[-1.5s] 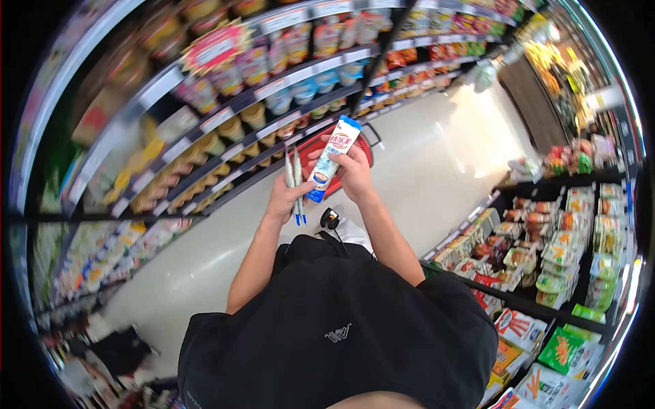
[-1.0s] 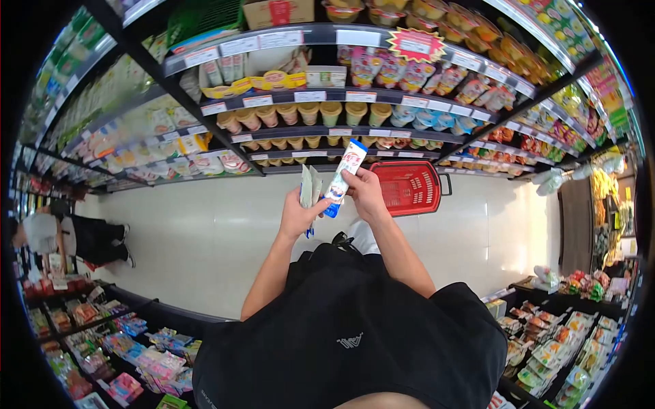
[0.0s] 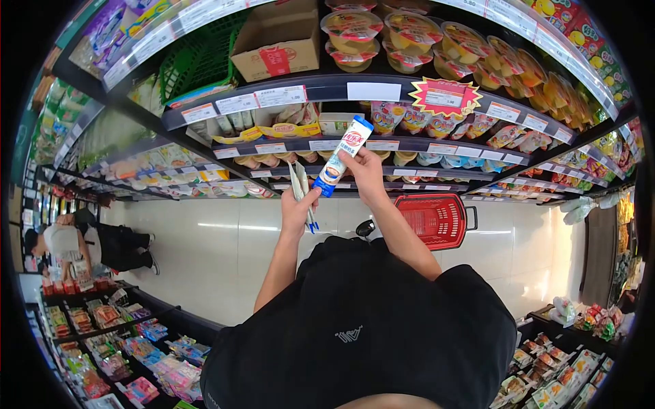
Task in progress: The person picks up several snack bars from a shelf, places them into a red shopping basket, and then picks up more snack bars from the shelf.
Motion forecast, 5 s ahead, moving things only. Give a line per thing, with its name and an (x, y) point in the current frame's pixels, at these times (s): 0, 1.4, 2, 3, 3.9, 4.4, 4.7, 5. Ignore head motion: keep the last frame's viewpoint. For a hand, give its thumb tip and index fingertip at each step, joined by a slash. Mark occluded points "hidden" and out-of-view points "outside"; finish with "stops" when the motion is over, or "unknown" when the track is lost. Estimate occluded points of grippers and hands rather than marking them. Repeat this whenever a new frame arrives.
blue and white snack packet: (343, 155) (321, 179) (293, 189) (213, 169) (214, 133) (225, 127) hidden hidden
blue and white snack packet: (304, 188) (308, 189) (283, 192) (205, 173) (215, 168) (215, 166) (212, 169) (208, 168)
blue and white snack packet: (296, 188) (297, 191) (274, 195) (200, 178) (208, 170) (209, 168) (206, 170) (202, 170)
left hand: (318, 189)/(316, 186) (317, 201)/(312, 194) (292, 202)/(287, 196) (209, 183)/(209, 179) (219, 176)/(219, 173) (219, 173)/(220, 168) (216, 175)/(216, 172) (212, 174)/(213, 172)
right hand: (343, 153)/(340, 150) (321, 169)/(322, 174) (290, 181)/(293, 185) (215, 160)/(220, 164) (221, 132)/(216, 128) (230, 129)/(229, 125) (221, 127)/(225, 123) (218, 125)/(224, 118)

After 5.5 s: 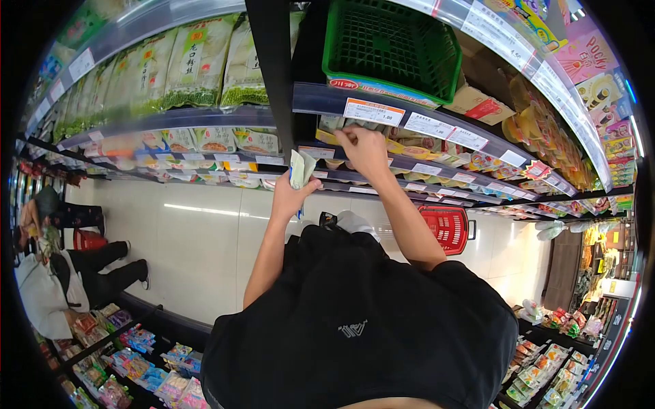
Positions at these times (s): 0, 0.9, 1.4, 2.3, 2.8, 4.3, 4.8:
blue and white snack packet: (307, 170) (335, 173) (336, 170) (344, 178) (357, 163) (341, 176) (338, 179)
blue and white snack packet: (297, 172) (316, 176) (315, 176) (310, 197) (291, 185) (307, 190) (314, 191)
left hand: (318, 184)/(311, 179) (335, 187)/(329, 178) (336, 187)/(329, 178) (325, 190)/(337, 190) (304, 176)/(313, 176) (326, 199)/(321, 195) (333, 201)/(327, 197)
right hand: (339, 135)/(345, 133) (346, 164)/(350, 169) (340, 176)/(345, 170) (351, 177)/(348, 169) (373, 148)/(366, 146) (337, 180)/(338, 180) (335, 186)/(338, 186)

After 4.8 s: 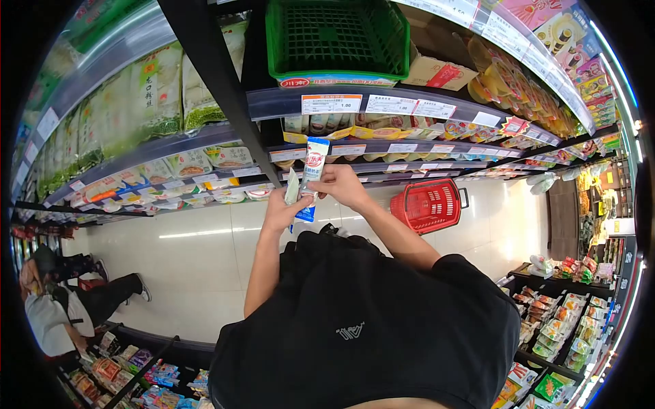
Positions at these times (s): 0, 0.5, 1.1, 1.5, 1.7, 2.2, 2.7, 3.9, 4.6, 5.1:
blue and white snack packet: (312, 177) (335, 123) hidden hidden hidden hidden hidden hidden hidden hidden
blue and white snack packet: (292, 193) (279, 192) (271, 186) (276, 184) (281, 184) (279, 194) (293, 166) (347, 148) (329, 158) (328, 150)
left hand: (311, 199)/(306, 197) (300, 192)/(301, 188) (291, 187)/(290, 182) (290, 187)/(286, 178) (294, 189)/(289, 179) (294, 200)/(298, 185) (286, 172)/(291, 178) (311, 172)/(314, 183) (321, 185)/(317, 186) (314, 181)/(303, 189)
right hand: (311, 184)/(314, 184) (363, 116)/(363, 111) (333, 107)/(339, 96) (327, 130)/(332, 125) (318, 136)/(321, 131) (281, 174)/(277, 160) (301, 144)/(305, 140) (356, 140)/(346, 144) (325, 159)/(324, 158) (334, 142)/(332, 142)

